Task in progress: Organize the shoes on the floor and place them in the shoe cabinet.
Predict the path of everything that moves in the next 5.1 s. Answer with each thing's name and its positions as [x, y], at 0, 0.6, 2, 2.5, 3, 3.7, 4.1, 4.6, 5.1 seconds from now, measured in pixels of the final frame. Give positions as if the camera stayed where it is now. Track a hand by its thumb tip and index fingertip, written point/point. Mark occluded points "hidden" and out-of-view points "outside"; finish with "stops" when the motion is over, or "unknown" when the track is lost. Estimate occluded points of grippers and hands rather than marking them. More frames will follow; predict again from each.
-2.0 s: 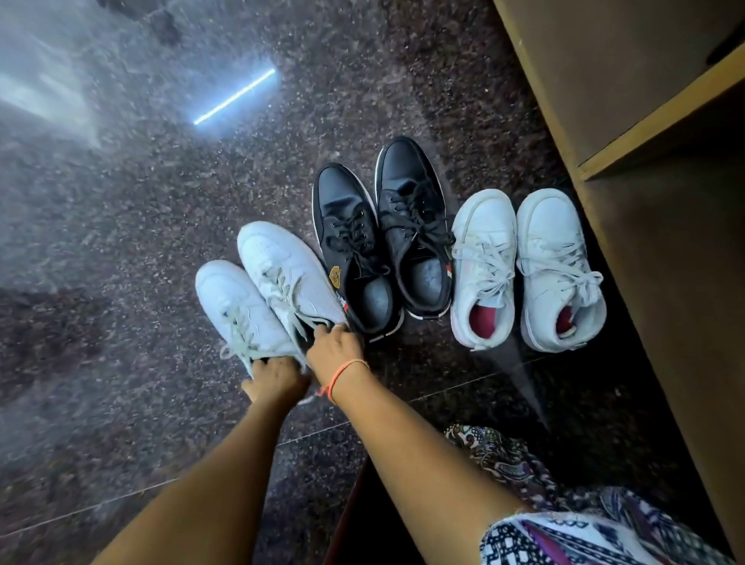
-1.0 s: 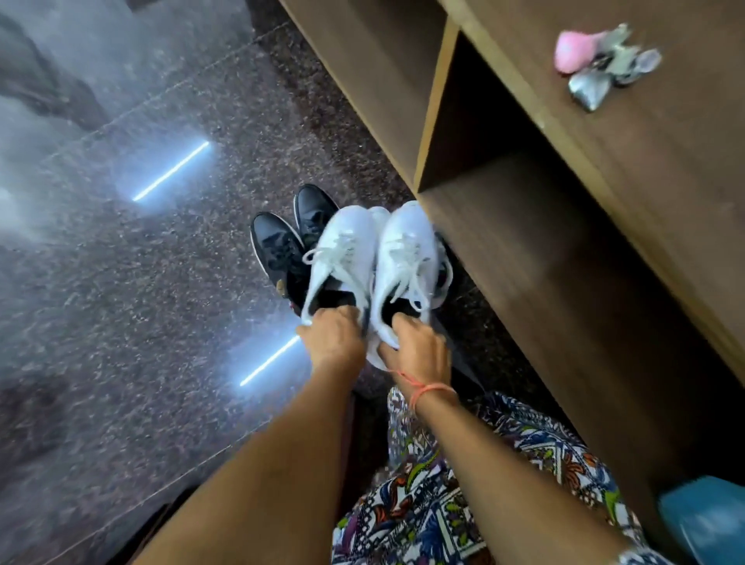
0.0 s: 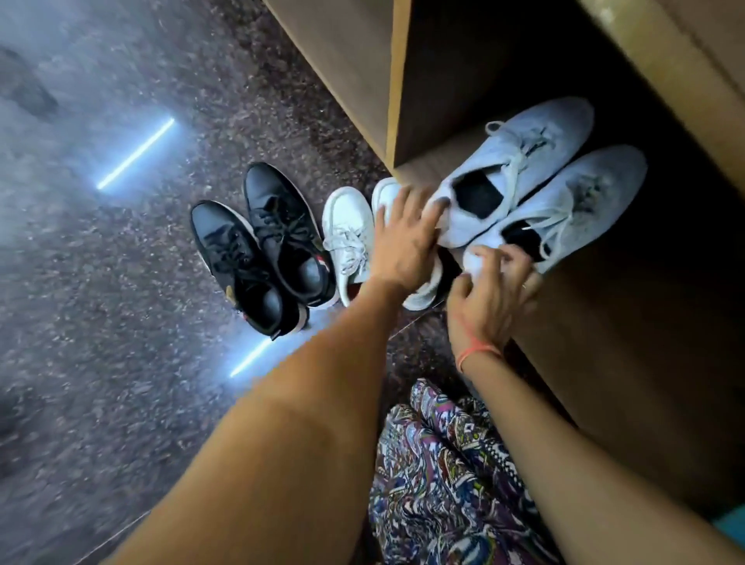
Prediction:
white sneaker with dark insole: [512, 165] [503, 189] stops
white sneaker with dark insole: [561, 215] [551, 238] stops
black sneaker with white sole: [244, 268] [242, 272] [381, 275] [607, 357] [579, 318] [566, 311] stops
black sneaker with white sole: [289, 233] [281, 229] [530, 365] [692, 481] [638, 380] [612, 361] stops
small white sneaker with red insole: [349, 239] [349, 239] [349, 239] [349, 239] [349, 239] [349, 239] [356, 254] [357, 288] [345, 314]
small white sneaker with red insole: [407, 239] [407, 239] [407, 239] [407, 239] [407, 239] [407, 239] [404, 241] [406, 260] [430, 297]
left hand: [419, 238]/[419, 207] [311, 328]/[285, 327] [386, 422]/[397, 382] [588, 418]/[602, 397] [545, 366]/[549, 355] [469, 326]/[450, 298] [403, 323]/[379, 292] [372, 328]/[366, 327] [370, 397]/[367, 390]
right hand: [454, 280]/[455, 259] [312, 317]/[298, 275] [495, 476]/[517, 486] [712, 520]/[727, 511] [589, 405]/[597, 400] [491, 311]/[490, 293] [403, 321]/[409, 280] [399, 305]/[407, 286] [427, 383]/[433, 343]

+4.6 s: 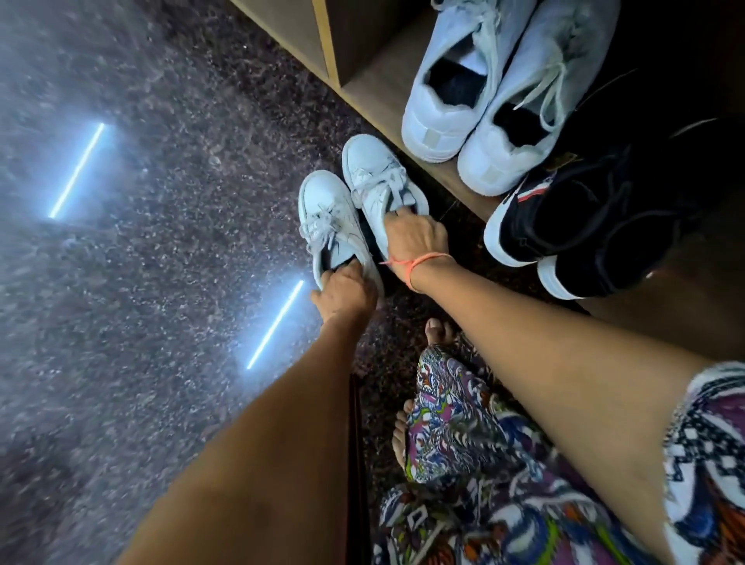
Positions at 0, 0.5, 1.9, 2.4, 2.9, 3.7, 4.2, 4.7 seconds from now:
black sneaker with white sole: [561, 200] [561, 200] [561, 200] [561, 200] [575, 203] [563, 205] [633, 230] outside
black sneaker with white sole: [629, 233] [629, 233] [629, 233] [629, 233] [629, 233] [629, 233] [629, 233] [741, 285]
small white sneaker with red insole: [335, 233] [309, 235] [687, 302] [696, 305] stops
small white sneaker with red insole: [383, 192] [412, 209] [724, 347] [743, 353] [738, 356] stops
left hand: [365, 274]/[358, 275] [377, 340]/[372, 335] [643, 378]/[679, 334] [707, 311]/[694, 291] [538, 203]/[527, 194] [554, 287]/[557, 252] [616, 343]/[626, 289] outside
right hand: [387, 242]/[390, 219] [436, 307]/[433, 262] [703, 398]/[696, 372] outside [570, 244]/[551, 231] [717, 421]/[744, 410] outside outside

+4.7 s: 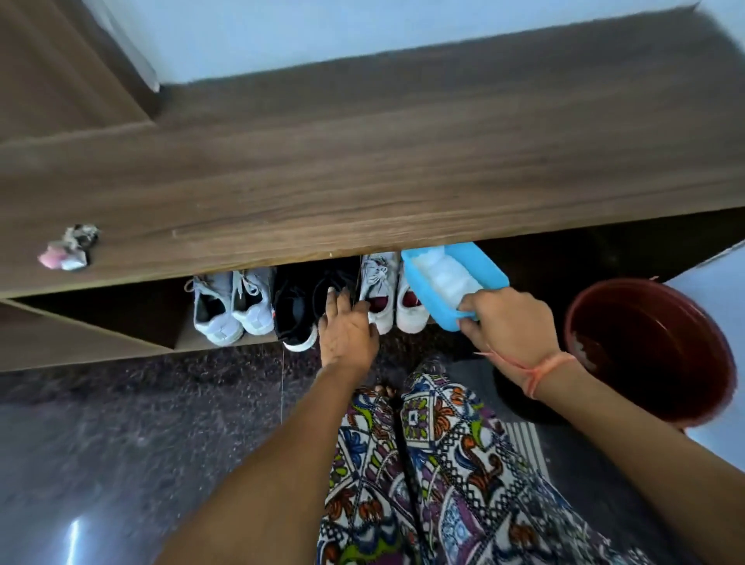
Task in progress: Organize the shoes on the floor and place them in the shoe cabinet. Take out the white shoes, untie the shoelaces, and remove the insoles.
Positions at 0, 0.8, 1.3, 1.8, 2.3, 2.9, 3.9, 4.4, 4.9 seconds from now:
white sneaker with dark insole: [215, 306] [215, 306] [215, 306] [206, 303] [202, 314] [159, 360] [140, 207] [261, 185] [254, 156]
white sneaker with dark insole: [254, 299] [254, 299] [254, 299] [241, 295] [237, 299] [211, 348] [252, 327] [345, 165] [349, 132]
black sneaker with white sole: [336, 285] [339, 276] [339, 309] stops
blue plastic container with white wipes: [454, 280] [453, 154] [455, 144] stops
left hand: [371, 319]/[363, 298] [359, 315]/[360, 295] [270, 329]/[264, 311] [242, 337]/[218, 312] [216, 338]/[216, 330] [149, 386]/[161, 356] outside/[5, 87] [268, 256]/[279, 231] [299, 215]/[287, 222]
right hand: [457, 309]/[454, 297] [458, 189]/[456, 177] [272, 286]/[267, 281] [247, 334]/[239, 305] [236, 328]/[239, 319] [199, 370]/[205, 356] [230, 249]/[217, 190] [360, 210]/[345, 190] [353, 250]/[349, 230]

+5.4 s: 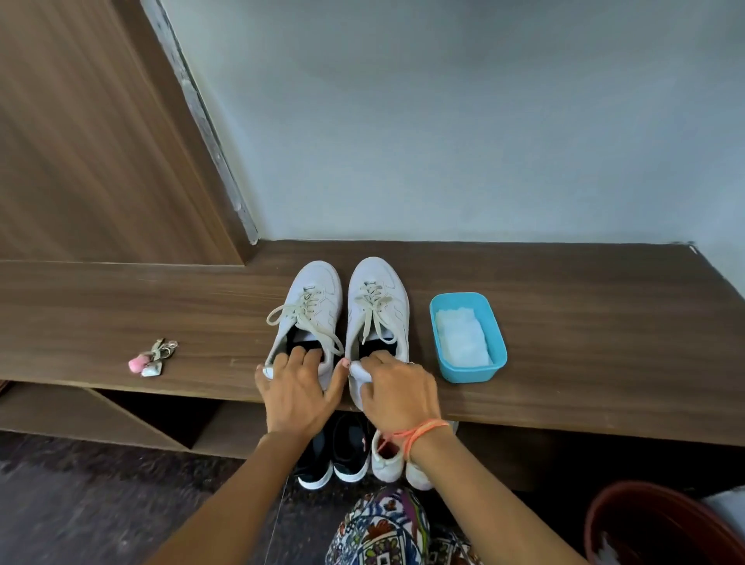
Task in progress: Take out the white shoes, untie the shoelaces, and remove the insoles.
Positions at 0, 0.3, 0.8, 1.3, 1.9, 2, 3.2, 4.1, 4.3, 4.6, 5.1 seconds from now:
white sneaker with dark insole: [309, 320] [297, 332] stops
white sneaker with dark insole: [377, 320] [371, 323] [371, 326] [365, 330] [371, 329] [369, 329] [362, 332] [372, 332] stops
black insole: [377, 347] [346, 357] [346, 357] [346, 357] [346, 357] [346, 357] [346, 357] [346, 357] [346, 357] [346, 357] hidden
left hand: [348, 361]/[322, 383] [384, 390]/[341, 328] [399, 366]/[358, 318] [399, 368]/[369, 321] [397, 365]/[367, 327] [397, 365]/[367, 328] [399, 367]/[362, 319] [336, 318]/[334, 339] [332, 320]/[332, 338] [343, 314]/[345, 328] [341, 313]/[343, 332]
right hand: [361, 373]/[362, 378] [368, 319]/[381, 323] [398, 307]/[395, 322] [414, 279]/[409, 293] [399, 329]/[414, 333] [395, 315]/[405, 328] [376, 209]/[363, 239] [405, 320]/[413, 313] [408, 320]/[414, 315] [373, 326]/[374, 316] [355, 327]/[363, 307]

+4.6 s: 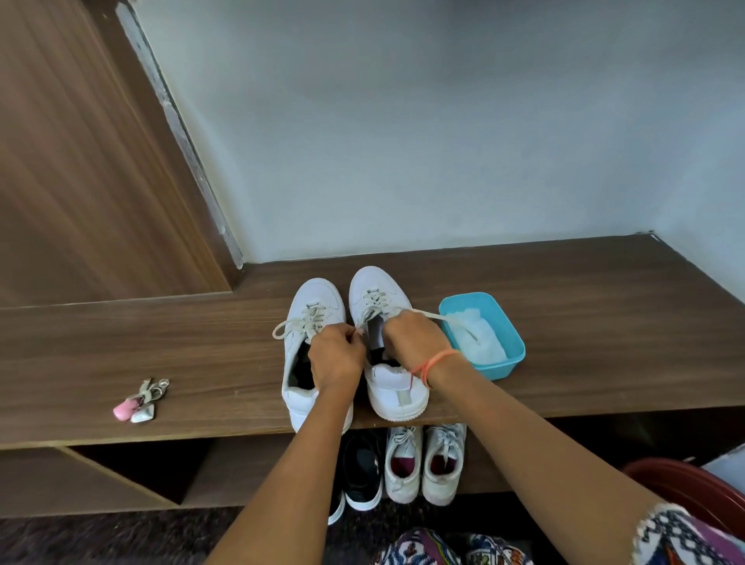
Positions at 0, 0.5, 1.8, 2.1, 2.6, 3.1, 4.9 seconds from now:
right hand: [392, 334]/[389, 325] [373, 337]/[376, 318] [389, 366]/[382, 342] [386, 368]/[373, 341] [387, 365]/[371, 334] [380, 369]/[366, 333] [383, 367]/[371, 338]

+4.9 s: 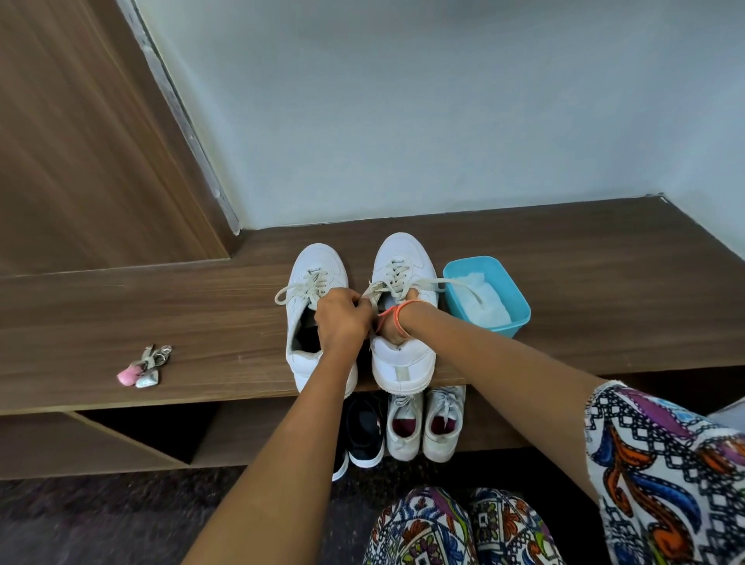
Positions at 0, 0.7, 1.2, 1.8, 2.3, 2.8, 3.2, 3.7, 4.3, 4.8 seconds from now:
white sneaker with dark insole: [403, 312] [405, 313] [386, 309] [389, 302] [391, 301] [392, 304] [386, 301] [375, 297] [361, 298] [361, 299]
black insole: hidden hidden hidden hidden hidden hidden [376, 299] [380, 302] [377, 318] [377, 327]
left hand: [364, 297]/[365, 317] [365, 297]/[369, 318] [357, 291]/[352, 292] [418, 355]/[357, 301] [414, 348]/[361, 309] [412, 350]/[368, 316] [413, 346]/[374, 315] [392, 339]/[357, 321] [377, 339]/[336, 319] [371, 337]/[335, 320]
right hand: [388, 331]/[375, 303] [393, 332]/[391, 327] [374, 310]/[392, 318] [378, 318]/[376, 307] [379, 327]/[384, 320] [386, 277]/[387, 272] [377, 299]/[383, 293] [405, 315]/[388, 299] [426, 359]/[399, 333] [417, 375]/[384, 342]

